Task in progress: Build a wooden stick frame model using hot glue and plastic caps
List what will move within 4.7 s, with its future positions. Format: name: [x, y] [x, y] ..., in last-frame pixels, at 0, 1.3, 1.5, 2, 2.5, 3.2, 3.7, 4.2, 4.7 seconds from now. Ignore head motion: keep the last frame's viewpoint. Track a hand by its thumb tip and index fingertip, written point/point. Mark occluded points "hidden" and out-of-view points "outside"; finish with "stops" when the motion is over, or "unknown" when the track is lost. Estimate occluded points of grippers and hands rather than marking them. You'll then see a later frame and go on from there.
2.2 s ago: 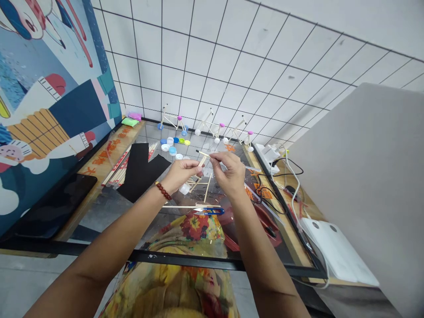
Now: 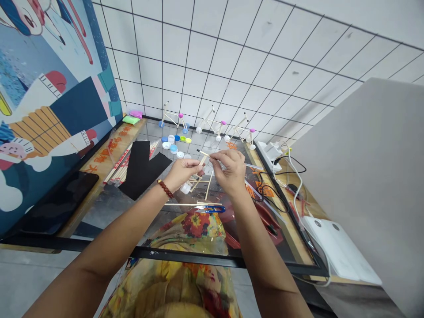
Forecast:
wooden stick frame with T-shaped handlebar and white cap: [199, 170] [200, 171] [199, 171] [199, 171] [199, 172] [199, 172] [199, 172] [199, 171] [192, 161]
left hand: [206, 167]/[205, 171] [206, 168]/[206, 171] [206, 167]/[205, 171] [206, 168]/[206, 171] [206, 168]/[206, 171] [206, 168]/[205, 171] [206, 168]/[206, 172] [206, 167]/[206, 170] [199, 157]/[196, 157]
right hand: [213, 158]/[210, 158] [216, 156]/[213, 157] [214, 158]/[211, 159] [210, 160]/[211, 154] [214, 158]/[211, 159] [214, 159]/[210, 160] [214, 159]/[210, 160] [210, 162]/[211, 150] [198, 166]/[196, 163]

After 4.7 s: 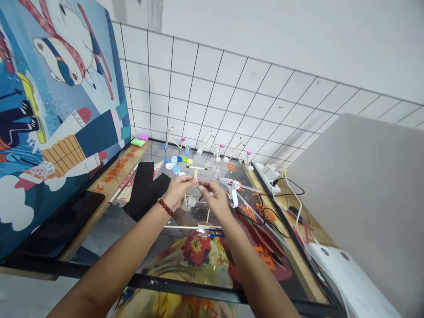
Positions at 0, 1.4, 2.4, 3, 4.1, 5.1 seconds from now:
left hand: [201, 180]/[198, 179] [188, 169]/[187, 167] [202, 188]/[201, 182] [199, 184]/[200, 184] [194, 178]/[196, 174] [198, 183]/[197, 183]
right hand: [201, 187]/[199, 184] [194, 193]/[191, 193] [201, 187]/[198, 186] [198, 189]/[194, 187] stops

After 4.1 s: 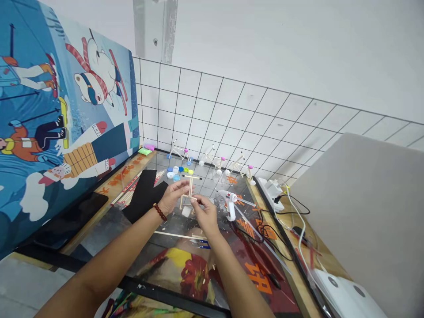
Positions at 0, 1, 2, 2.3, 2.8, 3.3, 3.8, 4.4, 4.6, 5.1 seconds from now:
wooden stick frame with T-shaped handlebar and white cap: [190, 194] [193, 193] [193, 194] [193, 194] [190, 184] [194, 174] [196, 177] [195, 178] [194, 178] [193, 182]
left hand: [189, 187]/[192, 183] [193, 193]/[193, 192] [196, 191]/[197, 195] [197, 193]/[197, 195] [193, 180]/[193, 182] [197, 172]/[195, 172] [199, 176]/[198, 176] [190, 171]/[191, 163] [186, 187]/[190, 173] [190, 196]/[191, 191]
right hand: [192, 200]/[189, 198] [193, 199]/[192, 196] [208, 183]/[207, 180] [205, 182]/[204, 184] [210, 178]/[206, 178] [198, 172]/[199, 171] [198, 175]/[198, 174] stops

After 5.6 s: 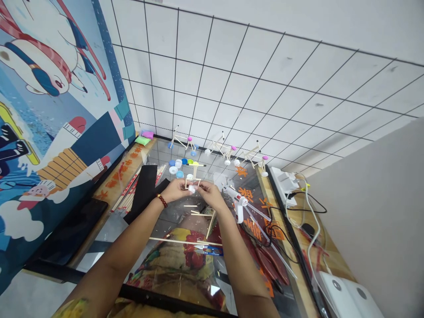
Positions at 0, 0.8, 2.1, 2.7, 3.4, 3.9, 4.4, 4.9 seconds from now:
wooden stick frame with T-shaped handlebar and white cap: [194, 178] [197, 175] [196, 182] [196, 183] [196, 181] [197, 182] [209, 175] [206, 173]
left hand: [193, 194]/[194, 187] [194, 192]/[194, 184] [192, 184]/[191, 181] [192, 183]/[192, 178] [192, 179]/[193, 169] [189, 180]/[189, 167] [199, 196]/[196, 171] [198, 189]/[196, 175]
right hand: [196, 187]/[194, 189] [199, 184]/[196, 188] [197, 192]/[197, 193] [199, 187]/[196, 187] [198, 188]/[197, 189] [200, 187]/[200, 190] [211, 178]/[208, 180] [207, 179]/[204, 179]

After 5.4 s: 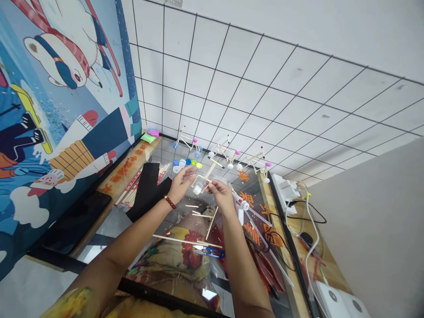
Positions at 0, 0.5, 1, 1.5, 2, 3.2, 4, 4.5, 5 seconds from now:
wooden stick frame with T-shaped handlebar and white cap: [206, 177] [197, 182] [195, 183] [198, 187] [198, 191] [199, 192] [199, 193] [193, 193] [155, 183]
left hand: [195, 176]/[194, 168] [197, 178]/[198, 170] [200, 181]/[201, 183] [203, 183]/[206, 187] [205, 182]/[205, 190] [206, 183]/[205, 191] [206, 185]/[206, 193] [203, 183]/[199, 193] [166, 175]/[161, 180]
right hand: [208, 183]/[205, 184] [199, 187]/[198, 190] [198, 190]/[200, 184] [212, 181]/[211, 178] [217, 182]/[212, 180] [216, 182]/[212, 181] [217, 183]/[212, 182] [211, 188]/[212, 176] [204, 193]/[204, 180]

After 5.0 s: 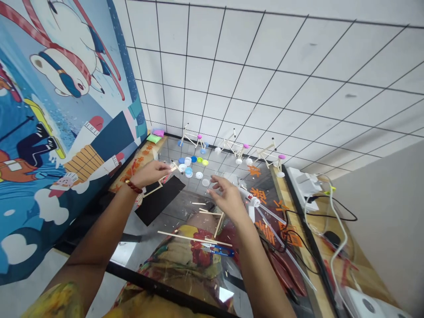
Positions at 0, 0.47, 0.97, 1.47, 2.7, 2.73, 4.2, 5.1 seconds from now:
wooden stick frame with T-shaped handlebar and white cap: [159, 182] [135, 204] [140, 205] [155, 203] [150, 201] [150, 202] [193, 183] [191, 183]
left hand: [169, 174]/[165, 179] [148, 198]/[145, 201] [152, 193]/[151, 196] [167, 192]/[165, 194] [163, 192]/[160, 196] [163, 194]/[160, 197] [202, 173]/[201, 178] [201, 173]/[199, 179]
right hand: [209, 190]/[209, 178] [190, 208]/[186, 199] [184, 224]/[183, 230] unknown

